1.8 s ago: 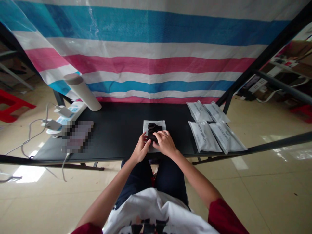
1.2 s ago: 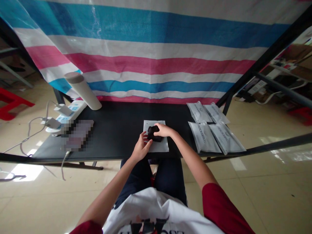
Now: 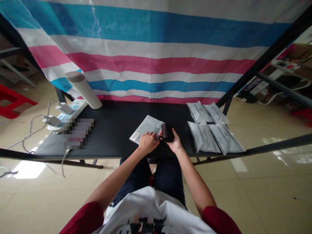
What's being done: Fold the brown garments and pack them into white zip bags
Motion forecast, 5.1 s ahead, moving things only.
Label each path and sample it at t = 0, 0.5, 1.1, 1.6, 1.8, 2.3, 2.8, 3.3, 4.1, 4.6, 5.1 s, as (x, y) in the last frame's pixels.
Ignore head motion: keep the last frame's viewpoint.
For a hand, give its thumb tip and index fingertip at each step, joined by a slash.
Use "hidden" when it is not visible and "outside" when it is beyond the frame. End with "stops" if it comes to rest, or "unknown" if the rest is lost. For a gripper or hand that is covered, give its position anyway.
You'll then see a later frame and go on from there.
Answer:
white zip bag with clear window: (147, 131) (150, 129) (153, 133) (150, 135) (150, 135) (149, 135) (149, 139) (149, 149) (109, 109) stops
white printed zip bag: (204, 137) (204, 137) (204, 137) (204, 137) (204, 137) (204, 137) (204, 137) (204, 137) (204, 137) (199, 135) (155, 138)
left hand: (159, 140)/(155, 140) (154, 132)/(154, 135) (163, 140)/(162, 142) (162, 156)/(161, 148) (163, 154)/(162, 151) (160, 152)/(160, 154) (162, 156)/(163, 157) (160, 169)/(162, 171) (126, 124)/(122, 119) (126, 125)/(120, 119) (126, 125)/(119, 119)

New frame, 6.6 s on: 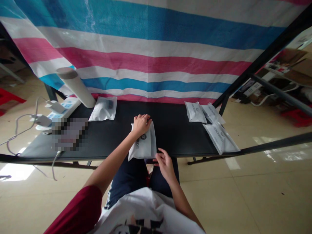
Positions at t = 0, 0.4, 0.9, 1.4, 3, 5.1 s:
white printed zip bag: (143, 141) (142, 141) (146, 142) (151, 150) stops
dark brown garment: hidden hidden (165, 136) (153, 136) (138, 138) (145, 135)
left hand: (151, 120)/(150, 119) (145, 135)/(142, 125) (152, 140)/(150, 128) (143, 134)/(139, 122) (97, 120)/(100, 120) (133, 140)/(127, 130)
right hand: (157, 154)/(156, 150) (151, 140)/(150, 139) (164, 136)/(164, 134) (167, 130)/(164, 133) (160, 140)/(164, 134) unknown

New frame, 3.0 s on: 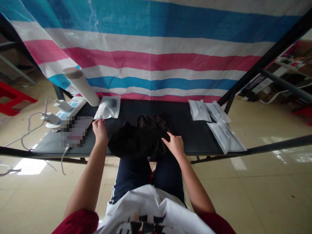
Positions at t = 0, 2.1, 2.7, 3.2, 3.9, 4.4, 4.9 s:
dark brown garment: (141, 136) (148, 133) (148, 133) (148, 134) (154, 132) (157, 133) (154, 141)
left hand: (102, 118)/(105, 118) (136, 138)/(131, 128) (135, 137)/(131, 128) (125, 133)/(119, 127) (144, 129)/(143, 122) (150, 145)/(151, 134) (134, 161)/(144, 148)

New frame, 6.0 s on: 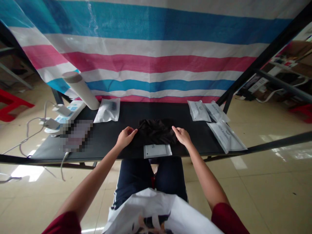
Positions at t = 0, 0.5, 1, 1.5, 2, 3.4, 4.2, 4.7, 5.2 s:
left hand: (137, 131)/(134, 132) (140, 135)/(139, 133) (140, 135)/(141, 131) (139, 133)/(138, 128) (141, 142)/(143, 135) (157, 158)/(155, 150) (153, 160)/(157, 154) (156, 141)/(152, 133) (154, 140)/(152, 132)
right hand: (172, 128)/(174, 134) (170, 133)/(170, 128) (171, 131)/(169, 128) (172, 131)/(172, 128) (175, 134)/(173, 135) (160, 118)/(161, 112) (160, 120)/(161, 118) (159, 148)/(159, 139) (155, 152)/(152, 140)

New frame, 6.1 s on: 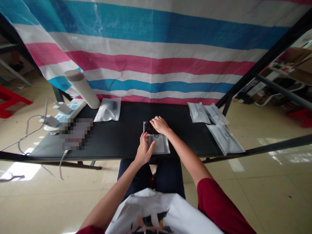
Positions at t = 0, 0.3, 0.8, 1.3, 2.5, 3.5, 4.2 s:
white printed zip bag: (157, 140) (157, 140) (155, 141) (143, 143) (150, 135) (151, 140) (153, 144)
dark brown garment: (152, 128) (154, 128) (163, 122) (177, 134) (163, 138) hidden hidden
left hand: (154, 142)/(148, 133) (154, 144)/(153, 138) (160, 156)/(159, 145) (155, 148)/(149, 145) (158, 139)/(157, 144) (161, 165)/(161, 155) (164, 158)/(164, 161)
right hand: (151, 123)/(152, 122) (150, 130)/(152, 123) (161, 126)/(165, 120) (180, 140)/(179, 132) (160, 132)/(160, 133) (162, 153)/(165, 154) (164, 147)/(170, 147)

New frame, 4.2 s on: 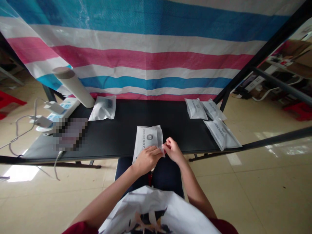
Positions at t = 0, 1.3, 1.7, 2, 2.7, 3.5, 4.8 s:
white printed zip bag: (149, 142) (123, 107) stops
white printed zip bag: (221, 134) (221, 134) (221, 134) (223, 134) (149, 150) (142, 150) (149, 138)
left hand: (161, 156)/(161, 159) (138, 124)/(132, 113) (137, 136)/(132, 125) (137, 136)/(132, 127) (134, 133)/(132, 127) (149, 126)/(148, 126) (158, 120)/(157, 119)
right hand: (161, 145)/(167, 145) (159, 127)/(160, 129) (170, 126)/(170, 126) (212, 122)/(218, 118) (149, 152)/(152, 137) (144, 145)/(147, 139) (161, 150)/(160, 149)

